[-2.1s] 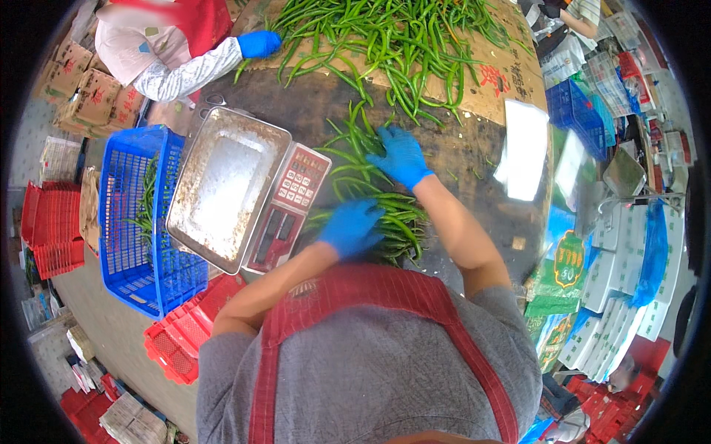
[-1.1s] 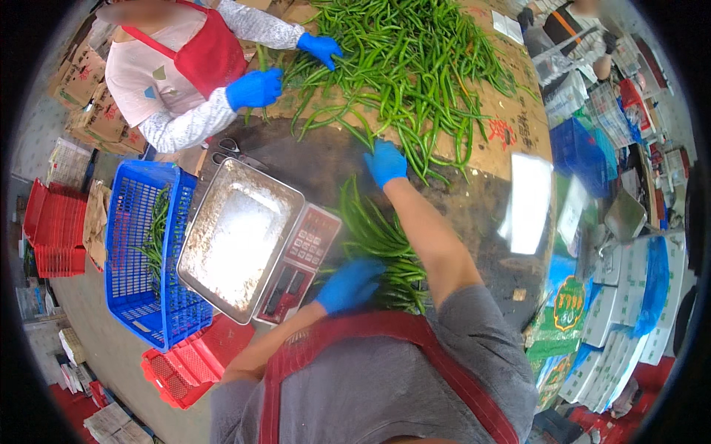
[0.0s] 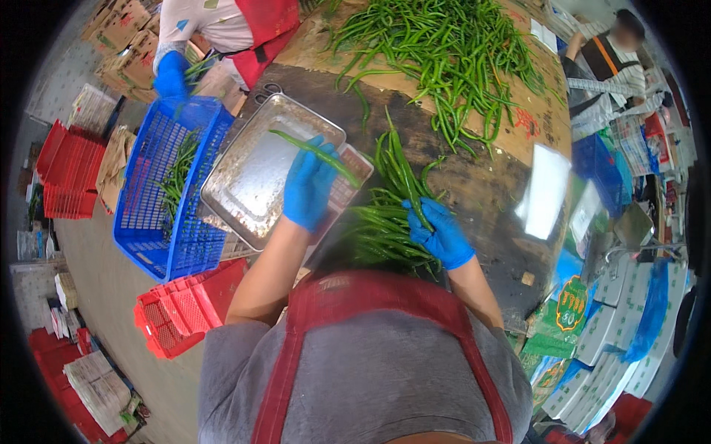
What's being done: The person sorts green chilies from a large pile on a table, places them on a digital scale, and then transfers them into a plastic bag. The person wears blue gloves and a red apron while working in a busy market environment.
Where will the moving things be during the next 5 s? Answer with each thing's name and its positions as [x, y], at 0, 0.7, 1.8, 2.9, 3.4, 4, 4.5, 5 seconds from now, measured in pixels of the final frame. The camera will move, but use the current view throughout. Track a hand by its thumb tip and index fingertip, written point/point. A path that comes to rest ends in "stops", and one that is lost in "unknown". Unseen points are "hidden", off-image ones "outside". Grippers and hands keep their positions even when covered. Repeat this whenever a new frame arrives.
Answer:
long green chili: [404, 172] [298, 189] [364, 184] hidden hidden hidden hidden hidden
long curved green chili: hidden hidden hidden hidden hidden [451, 118] [474, 139] [368, 132]
long green chili: hidden hidden hidden hidden hidden [460, 122] [477, 152] [443, 156]
left hand: [311, 155]/[319, 140] [270, 173]/[281, 160] [332, 170]/[342, 153] [318, 190]/[320, 178] [332, 195]/[336, 185] [337, 193]/[342, 184] [408, 169]/[415, 159] [369, 134]/[375, 122]
right hand: [424, 205]/[407, 201] [362, 197]/[348, 202] [397, 214]/[397, 203] [429, 184]/[431, 177] [429, 190]/[429, 185] [465, 139]/[474, 127] [486, 175]/[477, 171] [457, 186]/[445, 172]

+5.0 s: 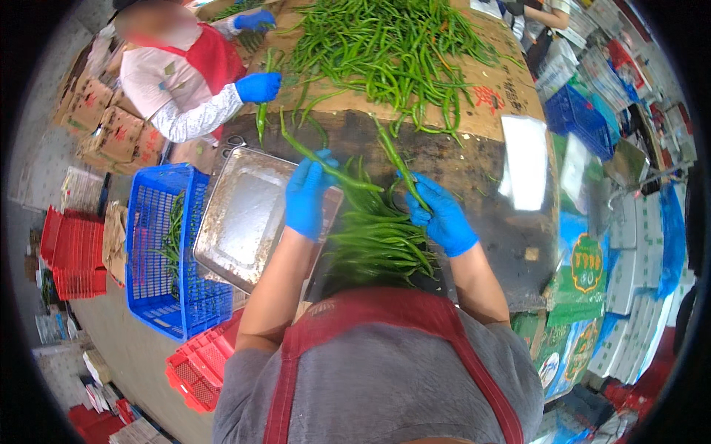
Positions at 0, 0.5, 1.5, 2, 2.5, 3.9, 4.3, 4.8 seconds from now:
long curved green chili: [320, 163] [134, 223] hidden hidden hidden hidden hidden hidden
long green chili: [398, 164] [364, 167] [161, 240] [288, 203] [305, 188] hidden hidden hidden
small green chili: hidden hidden hidden hidden hidden [393, 132] [367, 181] hidden
left hand: [320, 165]/[324, 151] [162, 226]/[166, 205] [163, 234]/[163, 220] [285, 202]/[287, 180] [314, 216]/[318, 198] [326, 237]/[329, 227] [345, 183]/[363, 182] [151, 245]/[158, 234]
right hand: [420, 189]/[405, 178] [389, 190]/[379, 177] [392, 209]/[381, 204] [359, 221]/[351, 213] [358, 237]/[359, 244] [390, 142]/[398, 136] [384, 181]/[386, 172] [403, 173]/[404, 162]

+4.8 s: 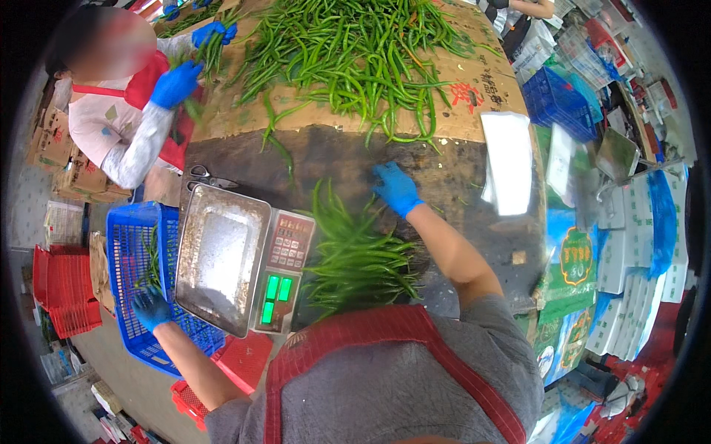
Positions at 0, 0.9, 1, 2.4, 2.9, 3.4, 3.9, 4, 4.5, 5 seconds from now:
long slender green chili: hidden [373, 130] [370, 133] [299, 249] [281, 281] [268, 253] [286, 263] [315, 256] hidden hidden
curled green chili: hidden hidden hidden [378, 168] [378, 168] [378, 168] [378, 168] [378, 168] [383, 155] [364, 191]
left hand: [134, 295]/[139, 280] [119, 306]/[120, 292] [121, 316]/[124, 304] [246, 264]/[249, 238] [265, 292]/[263, 273] [236, 279]/[231, 262] [255, 276]/[250, 258] [272, 273]/[270, 257] [308, 262]/[308, 250] [307, 249]/[302, 227]
right hand: [378, 186]/[378, 174] [366, 146]/[376, 149] [361, 146]/[374, 148] [373, 276]/[375, 271] [358, 270]/[364, 265] [422, 199]/[413, 192] [340, 264]/[332, 253] [364, 250]/[359, 244] [392, 178]/[392, 171] [396, 208]/[386, 209]

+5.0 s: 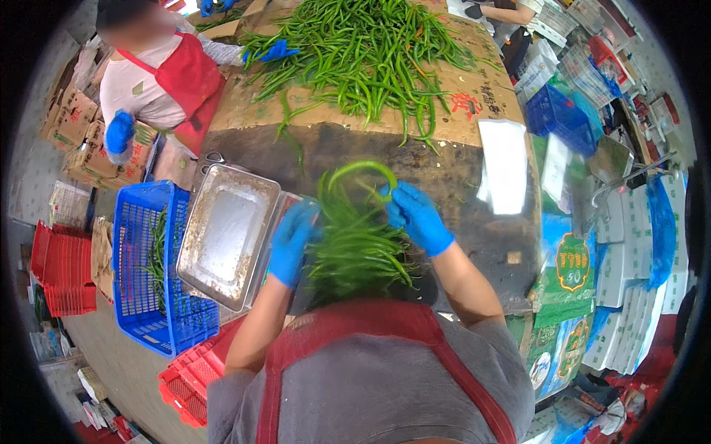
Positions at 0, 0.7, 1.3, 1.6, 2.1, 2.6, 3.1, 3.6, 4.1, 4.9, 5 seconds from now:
curled green chili: [364, 166] [125, 245] hidden hidden hidden hidden hidden hidden hidden hidden hidden
long straight green chili: hidden hidden [412, 124] [399, 167] [341, 217] [296, 243] [278, 258] [160, 232] hidden hidden hidden
short green chili: hidden hidden hidden [367, 164] [367, 164] [367, 164] [367, 164] [368, 161] [269, 213] hidden hidden
curved green chili: hidden hidden [420, 120] [416, 174] [421, 187] [421, 187] [421, 187] [421, 187] [421, 187] [240, 226] [161, 228]
thin green chili: hidden hidden [434, 118] [437, 162] [448, 173] stops
left hand: [309, 224]/[307, 205] [154, 262]/[157, 247] [196, 257]/[196, 244] [228, 229]/[230, 217] [326, 223]/[329, 205] [266, 235]/[274, 224] [257, 253]/[265, 244] [157, 256]/[162, 241] [284, 213]/[294, 204] [210, 235]/[218, 222] [149, 251]/[153, 238]
right hand: [394, 192]/[385, 193] [380, 207]/[372, 209] [408, 146]/[419, 137] [434, 198]/[439, 194] [410, 234]/[405, 239] [373, 247]/[363, 239] [351, 253]/[347, 248] [366, 173]/[379, 173] [364, 209]/[362, 200] [363, 209]/[363, 201] [416, 183]/[417, 182]

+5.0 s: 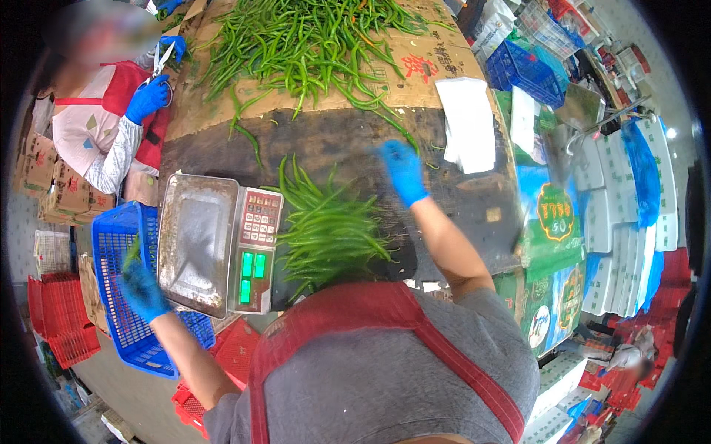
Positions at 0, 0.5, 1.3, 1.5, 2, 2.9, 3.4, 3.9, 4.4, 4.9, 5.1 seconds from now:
thin green chili: [409, 138] [336, 147] [266, 191] [329, 173] hidden hidden hidden hidden hidden hidden hidden
curved green chili: hidden hidden hidden hidden [351, 100] [396, 177] [274, 216] [101, 279] hidden hidden hidden
long green chili: hidden hidden hidden hidden hidden [414, 146] [401, 164] [400, 162] [382, 148] [317, 209] [309, 217]
left hand: [129, 280]/[130, 266] [237, 221]/[242, 205] [273, 201]/[276, 181] [310, 190]/[311, 172] [344, 235]/[340, 205] [333, 216]/[342, 204] [249, 199]/[265, 183] [106, 308]/[106, 296] [182, 233]/[183, 218] [268, 188]/[270, 165] [259, 194]/[264, 176]
right hand: [376, 155]/[377, 153] [370, 173]/[369, 177] [315, 207]/[310, 213] [356, 165]/[352, 164] [356, 112]/[367, 75] [414, 162]/[402, 162] [352, 211]/[348, 188] [395, 189]/[397, 191] [390, 183]/[395, 184] [360, 234]/[350, 239] [360, 240]/[349, 244]

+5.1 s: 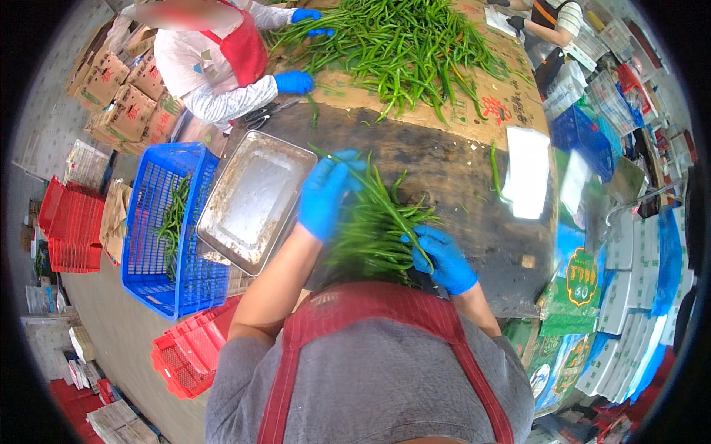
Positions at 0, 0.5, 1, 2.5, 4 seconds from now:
long green chili: [383, 202] [368, 200] hidden hidden hidden
light green chili: [495, 170] [495, 170] [495, 170] [485, 157] [288, 197]
left hand: [345, 167]/[352, 155] [307, 161]/[312, 153] [156, 196]/[139, 193] [353, 218]/[361, 218] [291, 218]/[291, 206]
right hand: [419, 238]/[407, 240] [414, 232]/[412, 241] [407, 229]/[407, 230] [480, 183]/[481, 181] [439, 226]/[435, 220]

